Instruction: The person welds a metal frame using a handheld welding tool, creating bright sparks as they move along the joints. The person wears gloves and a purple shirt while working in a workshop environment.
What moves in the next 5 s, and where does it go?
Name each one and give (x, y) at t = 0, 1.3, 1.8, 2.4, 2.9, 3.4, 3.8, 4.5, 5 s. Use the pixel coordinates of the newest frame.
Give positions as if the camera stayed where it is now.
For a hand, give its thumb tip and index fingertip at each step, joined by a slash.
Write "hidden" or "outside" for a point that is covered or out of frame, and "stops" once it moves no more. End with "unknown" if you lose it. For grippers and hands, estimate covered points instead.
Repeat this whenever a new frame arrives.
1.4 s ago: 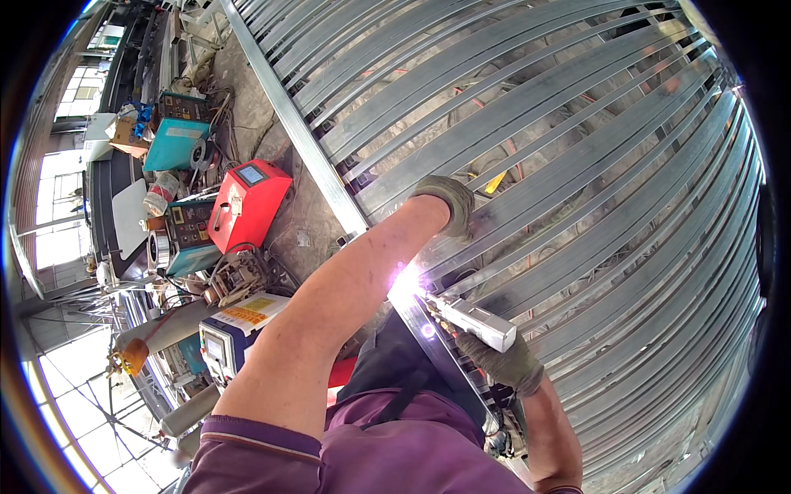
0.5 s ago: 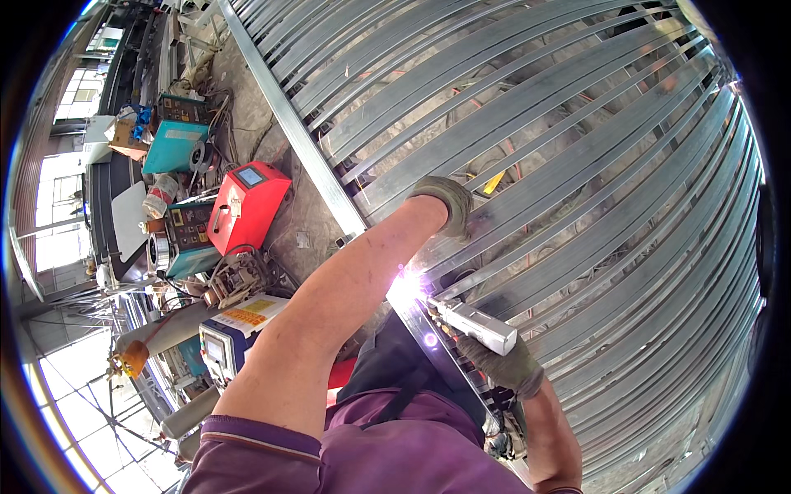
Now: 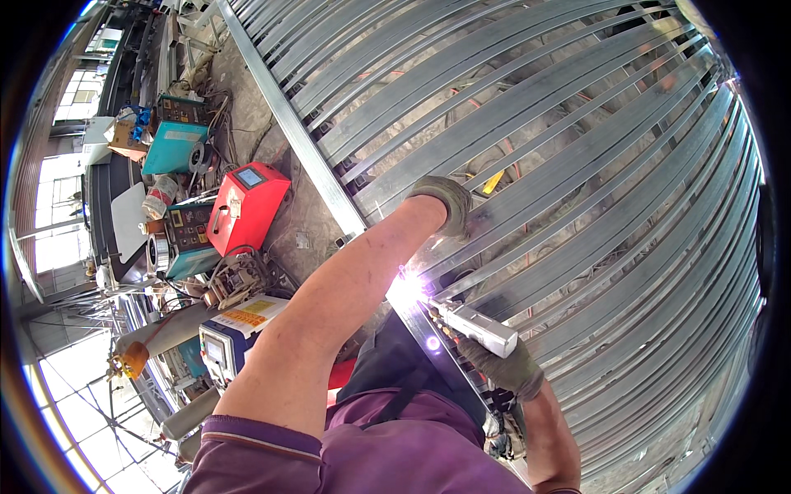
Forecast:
silver handheld welding gun: (480, 329) (468, 359) (446, 328) (450, 289) (442, 287) (440, 289) (442, 291) (444, 295) (445, 296)
left hand: (464, 237)/(448, 213) (466, 211)/(443, 195) (451, 214)/(438, 207) (448, 217)/(442, 205) stops
right hand: (479, 338)/(464, 325) (443, 377)/(454, 357) (417, 344)/(431, 324) (432, 304)/(434, 287) (420, 309)/(428, 287) (426, 306)/(426, 283) (423, 307)/(425, 287) (422, 313)/(428, 293) (425, 317)/(429, 293)

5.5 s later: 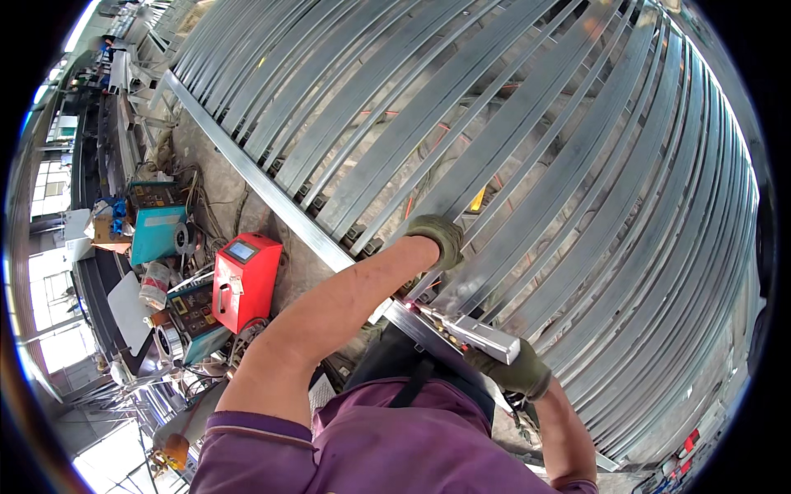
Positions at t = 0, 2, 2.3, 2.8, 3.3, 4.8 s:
silver handheld welding gun: (482, 338) (415, 272) (415, 272) (416, 274) (419, 275) (471, 310)
left hand: (460, 259)/(444, 246) (403, 216)/(390, 205) (403, 216)/(391, 203) (403, 216)/(391, 204) (402, 215)/(391, 204) (363, 219)/(353, 225)
right hand: (471, 359)/(471, 345) (403, 298)/(402, 282) (404, 301)/(402, 281) (404, 301)/(401, 284) (407, 303)/(403, 283) (465, 322)/(474, 302)

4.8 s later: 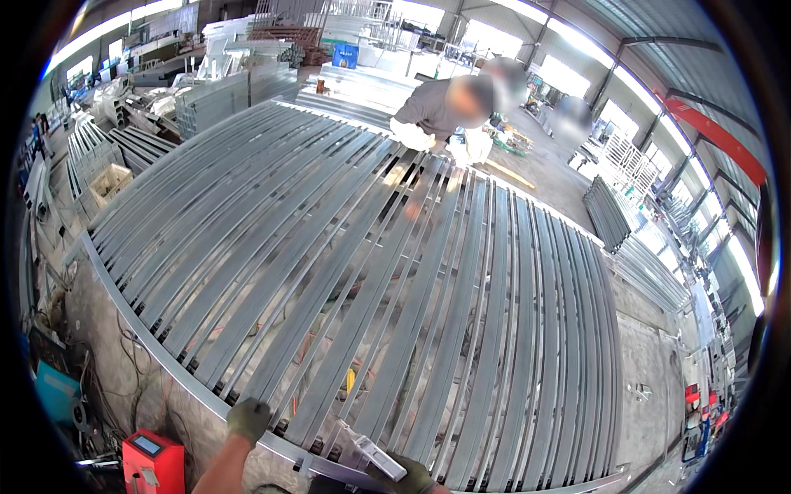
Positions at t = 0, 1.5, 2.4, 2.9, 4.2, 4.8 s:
silver handheld welding gun: (378, 457) (427, 459) (422, 465) (386, 443) (395, 450) (399, 450)
left hand: (268, 407)/(260, 414) outside (213, 457)/(211, 449) (199, 388)/(181, 363) (294, 399)/(305, 363) (288, 366)/(278, 349)
right hand: (377, 466)/(377, 452) (415, 471)/(416, 461) (405, 469)/(417, 463) (371, 451)/(386, 442) (377, 455)/(385, 449) (382, 457)/(389, 449)

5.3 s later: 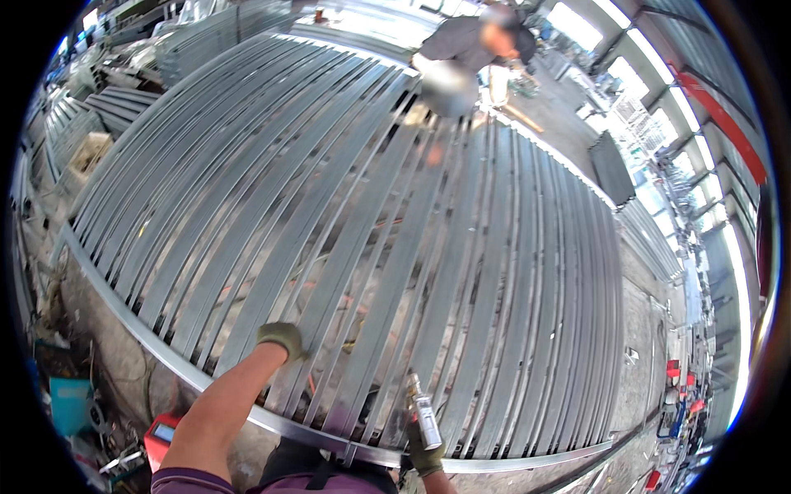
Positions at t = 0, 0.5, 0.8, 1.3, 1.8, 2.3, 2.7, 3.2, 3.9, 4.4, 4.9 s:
silver handheld welding gun: (426, 420) (421, 420) (423, 416) (423, 419) (419, 414) (420, 416) (423, 422) (428, 419) (369, 407) (328, 399) (320, 399)
left hand: (307, 357)/(293, 345) (307, 358)/(293, 343) (307, 357)/(291, 342) (309, 360)/(290, 342) (308, 361)/(289, 344) (308, 358)/(287, 344) (311, 363)/(288, 346) (311, 359)/(291, 343) (313, 359)/(294, 345) (316, 351)/(304, 328) (306, 362)/(288, 349)
right hand: (412, 427)/(416, 421) (406, 426)/(412, 423) (409, 416)/(415, 413) (406, 396)/(411, 392) (409, 374)/(413, 369) (411, 379)/(414, 374) (410, 384)/(413, 378) (413, 398)/(415, 391) (368, 431)/(362, 417) (323, 417)/(316, 407) (320, 423)/(307, 406)

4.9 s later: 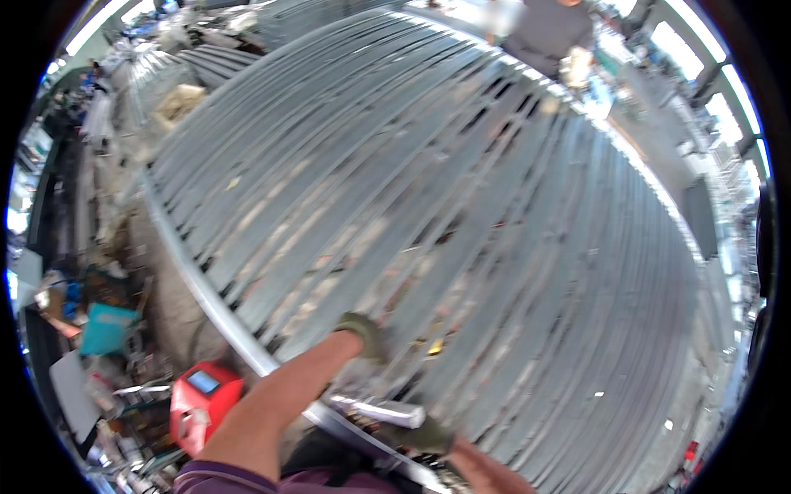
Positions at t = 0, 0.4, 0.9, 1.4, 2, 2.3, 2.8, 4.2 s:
silver handheld welding gun: (386, 410) (394, 417) (389, 421) (387, 422) (385, 423) (385, 424) (386, 425) (392, 427)
right hand: (377, 433)/(370, 412) (387, 437)/(381, 422) (387, 432)/(374, 421) (381, 440)/(372, 426) (382, 439)/(372, 427) (382, 440)/(374, 428) (382, 443)/(376, 428) (394, 435)/(377, 429)

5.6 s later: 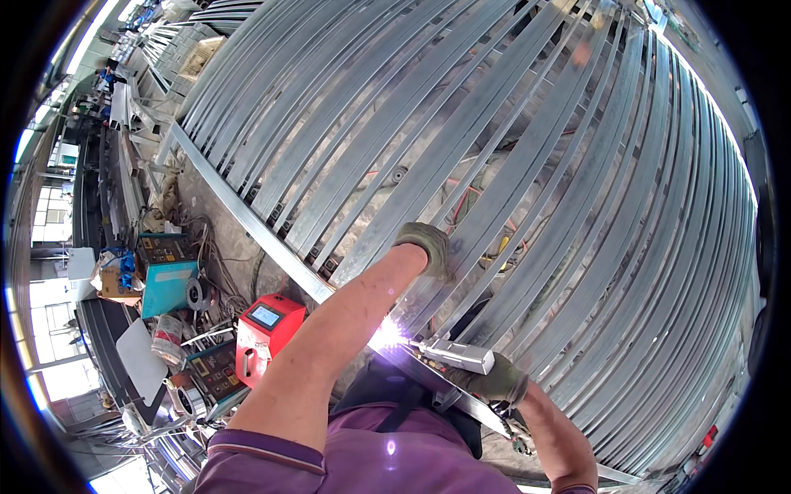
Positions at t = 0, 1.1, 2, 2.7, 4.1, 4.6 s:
silver handheld welding gun: (455, 354) (461, 359) (463, 360) (467, 362) (465, 375) (461, 367)
left hand: (448, 280)/(431, 257) (449, 279)/(431, 255) (448, 278)/(430, 254) (447, 278)/(430, 255) (410, 252)/(399, 237) (410, 246)/(398, 238)
right hand: (448, 376)/(438, 358) (462, 367)/(446, 357) (458, 379)/(449, 361) (465, 375)/(452, 362) (457, 397)/(457, 375) (456, 393)/(460, 368)

